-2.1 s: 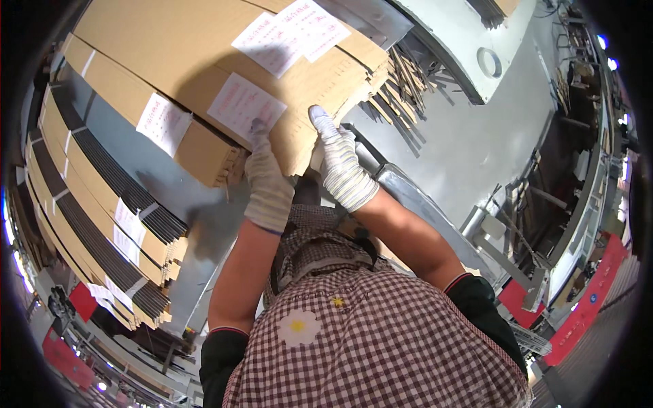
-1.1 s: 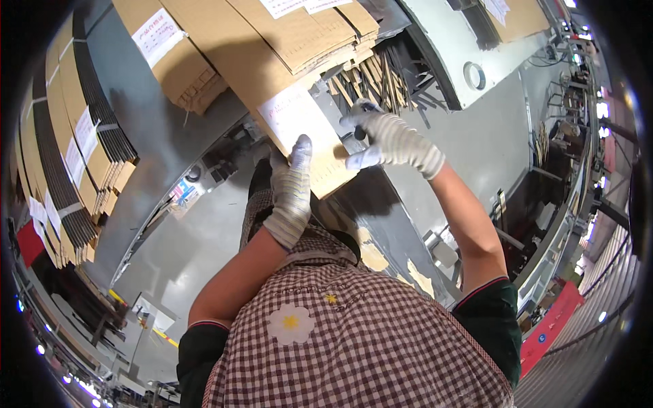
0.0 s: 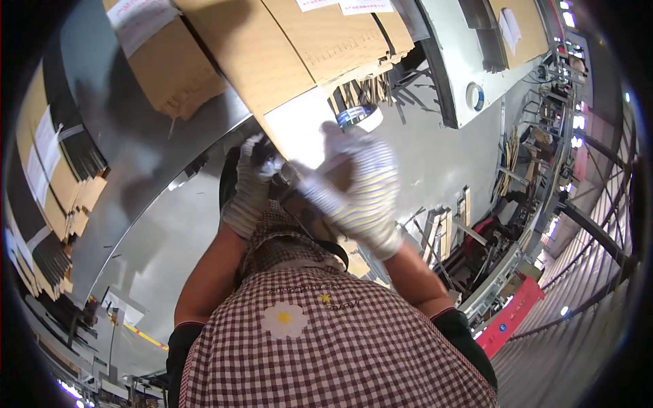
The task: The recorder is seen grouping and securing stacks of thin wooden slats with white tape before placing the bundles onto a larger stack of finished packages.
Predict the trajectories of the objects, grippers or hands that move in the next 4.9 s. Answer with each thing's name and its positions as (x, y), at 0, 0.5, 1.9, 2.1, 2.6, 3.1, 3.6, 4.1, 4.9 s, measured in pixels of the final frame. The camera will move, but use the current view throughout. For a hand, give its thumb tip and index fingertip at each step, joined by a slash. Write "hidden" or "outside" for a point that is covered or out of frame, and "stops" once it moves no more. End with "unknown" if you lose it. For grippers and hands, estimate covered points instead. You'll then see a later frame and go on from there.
bundle of thin tan slats with label: (260, 66) (254, 85) (277, 89) (306, 147) (306, 147) (286, 118) (293, 115) (314, 136) (341, 193)
roll of white tape: (359, 119) hidden (344, 136) (389, 182) (349, 102) (334, 129) (319, 158) (350, 107) (359, 123)
left hand: (278, 150)/(274, 139) (294, 122)/(298, 113) (287, 145)/(272, 138) (312, 204)/(296, 192) (268, 147)/(270, 148) (316, 113)/(321, 105) (312, 156)/(302, 131) (287, 131)/(269, 109) (268, 166)/(264, 163)
right hand: (319, 165)/(338, 142) (296, 171)/(320, 135) (342, 151)/(330, 139) (393, 195)/(374, 180) (338, 126)/(356, 103) (288, 167)/(313, 121) (307, 194)/(318, 146) (335, 119)/(335, 115) (340, 133)/(348, 117)

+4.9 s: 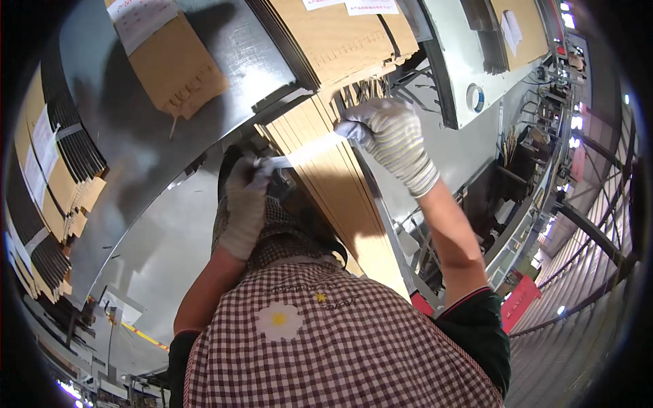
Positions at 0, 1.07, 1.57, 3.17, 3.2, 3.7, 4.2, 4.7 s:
bundle of thin tan slats with label: (345, 194) (320, 172) (306, 142) (351, 197) (352, 205) (398, 285) (411, 298) (260, 332)
roll of white tape: (362, 124) (357, 122) (357, 122) (350, 109) (362, 110) (419, 316) (414, 351) (287, 296)
left hand: (271, 165)/(267, 162) (300, 143)/(322, 135) (285, 126)/(298, 117) (323, 163)/(346, 127) (325, 171)/(349, 131) (371, 277)/(404, 264) (319, 318)/(342, 290) (270, 349)/(250, 322)
right hand: (344, 135)/(353, 119) (293, 194)/(330, 135) (287, 177)/(327, 120) (347, 124)/(355, 103) (353, 128)/(364, 98) (418, 312)/(424, 306) (401, 353)/(411, 336) (265, 332)/(268, 311)

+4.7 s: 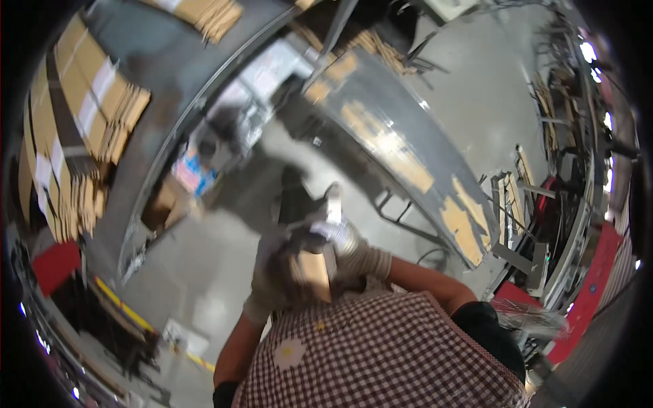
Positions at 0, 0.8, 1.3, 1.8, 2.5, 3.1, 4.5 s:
bundle of thin tan slats with label: (306, 267) (426, 178) (375, 68) (95, 66) stops
taped bundle of tan slats: (199, 12) (199, 12) (199, 12) (199, 12) outside outside outside
roll of white tape: (334, 207) (560, 174) (463, 126) (298, 94) (317, 44) (328, 18) hidden
left hand: (319, 286)/(286, 238) (390, 286)/(397, 246) (287, 102)/(321, 53) (122, 174)/(131, 143) (209, 11)/(165, 26) outside outside
right hand: (317, 278)/(312, 228) (554, 166)/(572, 161) (588, 235)/(581, 203) (286, 121)/(292, 91) (437, 132)/(437, 142) outside/(320, 8) (348, 13)/(320, 11)

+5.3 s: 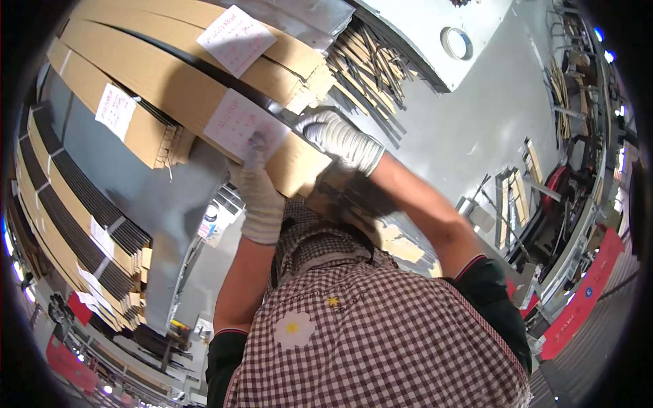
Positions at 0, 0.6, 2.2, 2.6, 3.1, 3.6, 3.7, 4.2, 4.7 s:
bundle of thin tan slats with label: (173, 87) (194, 128) (205, 97) (199, 99) (248, 115) (297, 152) (297, 152) (280, 137) (285, 136)
roll of white tape: (318, 120) (336, 166) (301, 191) (328, 156) (383, 155) (345, 124) (310, 173) (339, 118) (263, 194)
left hand: (260, 137)/(250, 130) (347, 197)/(319, 177) (295, 193)/(289, 181) (318, 175)/(305, 153) (311, 182)/(296, 171) (281, 162)/(255, 149) (303, 192)/(278, 179) (306, 147)/(302, 141) (282, 182)/(278, 172)
right hand: (310, 142)/(300, 138) (344, 222)/(311, 163) (299, 190)/(303, 134) (332, 164)/(330, 152) (375, 168)/(366, 162) (356, 153)/(314, 136) (341, 193)/(287, 190) (319, 179)/(317, 146) (310, 172)/(311, 135)

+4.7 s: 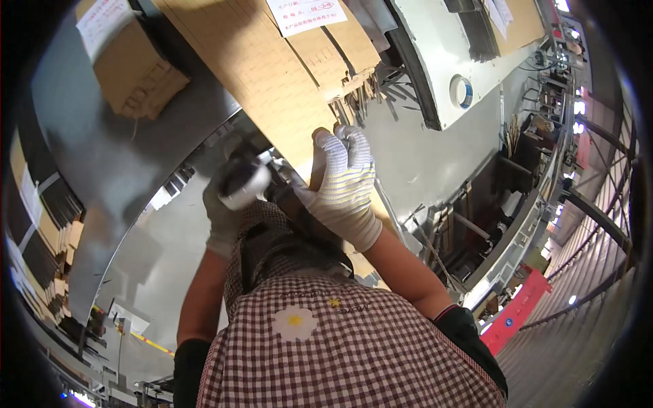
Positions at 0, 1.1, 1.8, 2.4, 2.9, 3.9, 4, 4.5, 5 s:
bundle of thin tan slats with label: (286, 122) (310, 156) (310, 156) (322, 167) (324, 169) (330, 169) (332, 173) (422, 267) (285, 324)
roll of white tape: (245, 184) (377, 157) (339, 159) (381, 126) (308, 156) (413, 193) (434, 222) (447, 297) (325, 319)
left hand: (256, 173)/(253, 160) (289, 164)/(286, 152) (263, 187)/(255, 183) (340, 125)/(345, 110) (292, 155)/(289, 133) (380, 258)/(398, 244) (384, 263)/(404, 249) (398, 294)/(422, 251) (279, 342)/(272, 312)
right hand: (300, 171)/(324, 132) (373, 162)/(362, 153) (325, 174)/(322, 156) (298, 177)/(317, 136) (294, 168)/(316, 127) (425, 199)/(429, 169) (449, 232)/(455, 212) (462, 302)/(472, 290) (297, 327)/(294, 297)

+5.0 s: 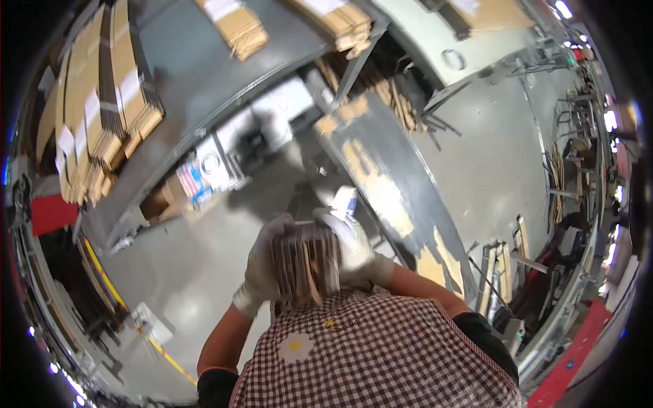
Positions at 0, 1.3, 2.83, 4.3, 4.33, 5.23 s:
bundle of thin tan slats with label: (306, 263) (289, 289) (293, 57) (145, 40) stops
bundle of thin tan slats with label: (332, 15) (332, 15) (332, 15) (268, 0) (269, 1) (290, 25)
roll of white tape: (345, 206) (316, 243) hidden (340, 35) (339, 36) (349, 61)
left hand: (289, 252)/(293, 225) (262, 292)/(263, 283) (194, 55)/(231, 39) (284, 29)/(279, 41) (284, 29)/(277, 41) (313, 59)/(309, 64)
right hand: (320, 274)/(321, 218) (299, 307)/(292, 255) (383, 136)/(397, 105) (307, 35)/(315, 42) (304, 40)/(313, 45) (330, 65)/(325, 72)

